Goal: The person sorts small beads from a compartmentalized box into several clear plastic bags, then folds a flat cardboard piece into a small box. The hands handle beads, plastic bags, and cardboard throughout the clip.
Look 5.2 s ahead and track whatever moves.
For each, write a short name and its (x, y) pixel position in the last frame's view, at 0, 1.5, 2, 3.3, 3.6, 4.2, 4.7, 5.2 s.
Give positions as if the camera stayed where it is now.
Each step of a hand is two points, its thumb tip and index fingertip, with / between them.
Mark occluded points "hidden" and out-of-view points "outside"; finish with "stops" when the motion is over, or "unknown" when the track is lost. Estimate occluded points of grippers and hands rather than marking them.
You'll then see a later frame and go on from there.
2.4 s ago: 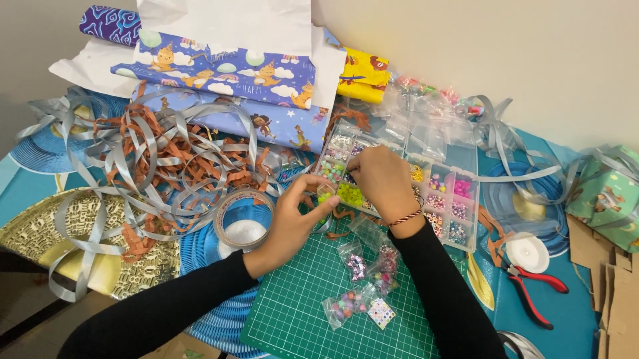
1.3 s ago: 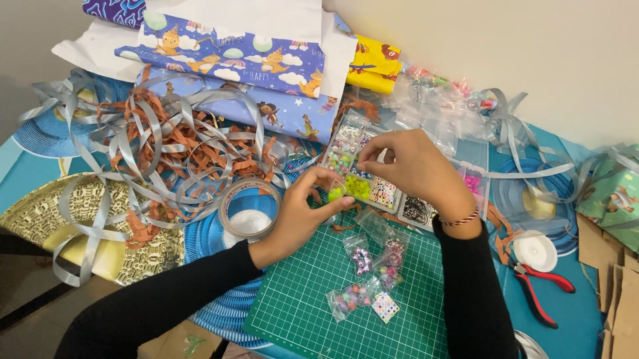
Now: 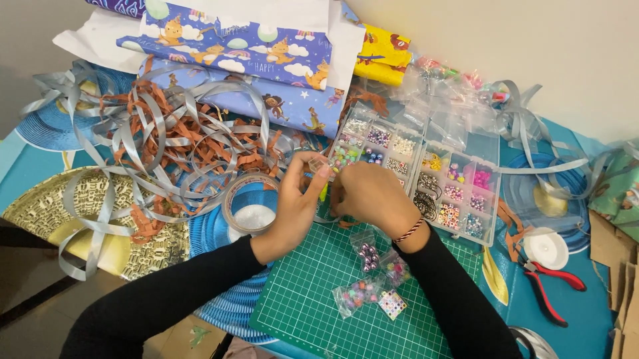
small clear bag of neon yellow beads: (321, 182) (341, 190) (341, 188) (345, 185) stops
left hand: (323, 164)/(326, 161) (357, 196)/(345, 180) (358, 194)/(347, 179) (360, 196)/(353, 172) stops
right hand: (335, 208)/(341, 203) (370, 185)/(364, 180) (367, 180)/(366, 184) (371, 157)/(367, 159) (372, 159)/(366, 159) (371, 153)/(369, 157) (369, 153)/(370, 158) (365, 168)/(360, 170)

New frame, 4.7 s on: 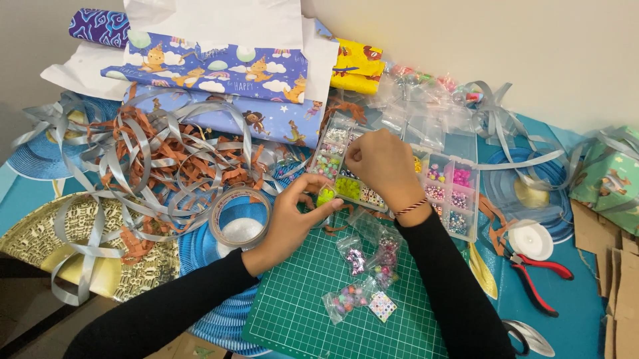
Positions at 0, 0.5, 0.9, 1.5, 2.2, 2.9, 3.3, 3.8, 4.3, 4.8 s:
left hand: (340, 204)/(331, 184) (340, 203)/(332, 180) (326, 201)/(323, 177) (330, 195)/(327, 175) (341, 207)/(335, 181) (341, 208)/(333, 181) (331, 196)/(330, 178) (331, 195)/(330, 180) (339, 204)/(331, 183) (346, 212)/(338, 186)
right hand: (349, 161)/(350, 165) (341, 176)/(338, 178) (353, 185)/(349, 184) (342, 186)/(343, 188) (339, 188)/(339, 184) (327, 186)/(324, 187) (352, 202)/(355, 209) (355, 209)/(361, 209) (355, 209)/(363, 214) (348, 187)/(343, 192)

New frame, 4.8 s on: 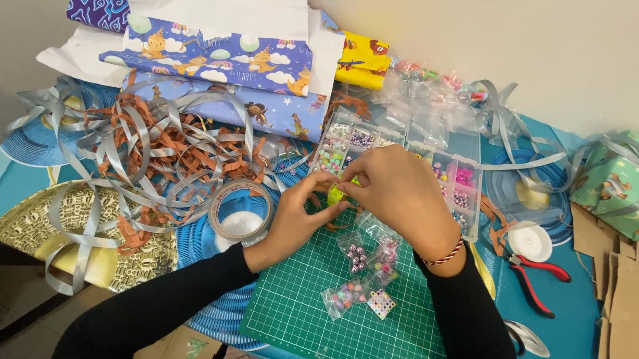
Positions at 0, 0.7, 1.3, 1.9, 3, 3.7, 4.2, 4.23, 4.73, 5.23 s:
small clear bag of neon yellow beads: (335, 194) (341, 206) (337, 213) (338, 208) (341, 230) (375, 294) (381, 301) stops
brown cardboard box blank: (623, 302) (623, 302) (623, 302) (623, 302) (623, 302) (623, 302) (623, 302) (623, 302) (623, 302) outside
left hand: (348, 208)/(341, 181) (344, 205)/(353, 187) (338, 197)/(348, 200) (355, 217)/(354, 213) (345, 210)/(345, 219) (325, 190)/(346, 203) (364, 259)/(366, 252) (364, 259)/(367, 250) (346, 231)/(358, 215) (225, 258)/(231, 253)
right hand: (351, 183)/(346, 188) (350, 199)/(347, 202) (347, 203)/(354, 205) (359, 200)/(356, 210) (348, 216)/(354, 216) (391, 226)/(381, 210) (463, 273)/(438, 239) (466, 286)/(438, 253) outside outside

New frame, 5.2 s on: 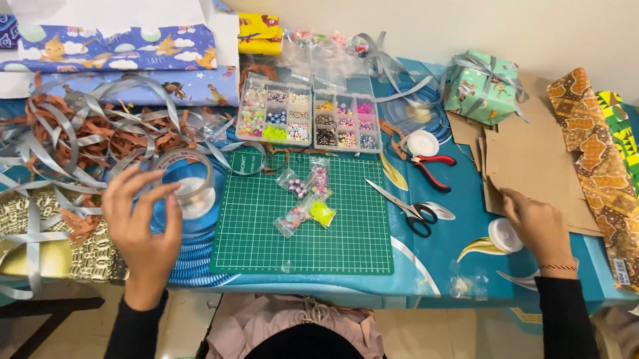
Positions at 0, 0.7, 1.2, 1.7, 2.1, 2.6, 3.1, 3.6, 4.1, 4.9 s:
brown cardboard box blank: (544, 170) (589, 134) (530, 123) (376, 95) (272, 206) (316, 200) (319, 189) (308, 195) (309, 190) (304, 181)
left hand: (169, 190)/(174, 185) (149, 203)/(158, 201) (145, 199)/(154, 196) (145, 205)/(157, 201) (154, 213)/(159, 208) (357, 310)/(362, 294) (360, 288)/(363, 283) (334, 286)/(331, 282) (328, 256)/(322, 259) (328, 267)/(333, 237)
right hand: (507, 203)/(508, 191) (637, 134)/outside unknown

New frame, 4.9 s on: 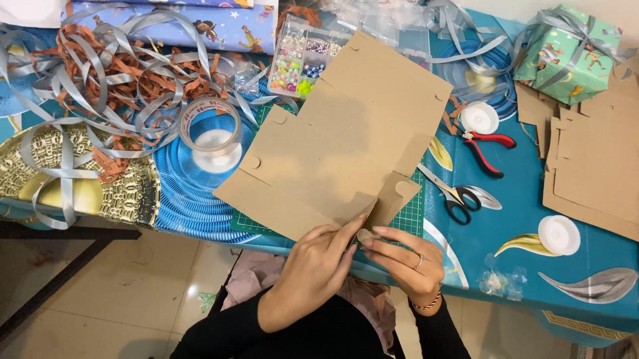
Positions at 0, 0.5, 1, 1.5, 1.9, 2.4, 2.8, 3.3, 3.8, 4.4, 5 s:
left hand: (353, 245)/(365, 215) (331, 259)/(372, 215) (350, 256)/(367, 217) (356, 253)/(363, 215) (354, 239)/(346, 244) (351, 238)/(350, 235) (356, 245)/(363, 217) (358, 243)/(361, 203) (351, 235)/(359, 200) (376, 232)/(362, 177) (398, 154)/(390, 162)
right hand: (373, 250)/(367, 250) (377, 246)/(374, 255) (371, 244)/(369, 254) (376, 239)/(368, 250) (373, 242)/(370, 252) (371, 246)/(369, 254) (369, 247)/(369, 245) (370, 235)/(368, 231) (382, 233)/(366, 222) (397, 192)/(391, 183) (397, 203)/(398, 202)

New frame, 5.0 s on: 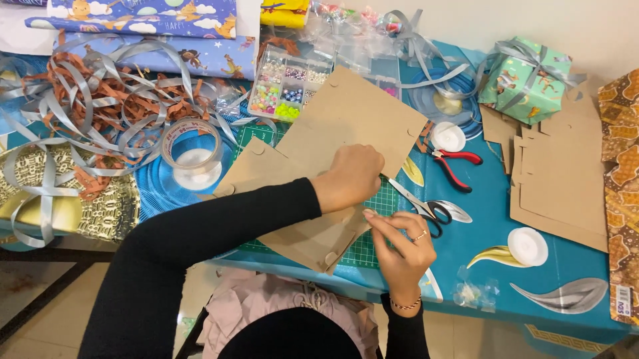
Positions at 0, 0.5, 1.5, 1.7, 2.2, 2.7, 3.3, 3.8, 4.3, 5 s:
brown cardboard box blank: (319, 168) (311, 192) (303, 197) (303, 197) (310, 196) (297, 183) (280, 211) (286, 198) (304, 186) (316, 179)
left hand: (374, 171)/(367, 179) (355, 216)/(361, 205) (339, 230)/(364, 219) (342, 232)/(367, 214) (288, 153)/(289, 156) (242, 189)/(218, 210) (231, 225)/(234, 220) (302, 265)/(315, 244) (305, 224)/(323, 218) (322, 215)/(333, 201)
right hand: (370, 216)/(369, 215) (373, 217)/(369, 223) (369, 225)/(364, 228) (377, 221)/(361, 224) (307, 277)/(304, 271) (321, 264)/(304, 274) (335, 264)/(325, 267) (313, 294)/(310, 296) (309, 279)/(297, 286) (332, 271)/(339, 271)

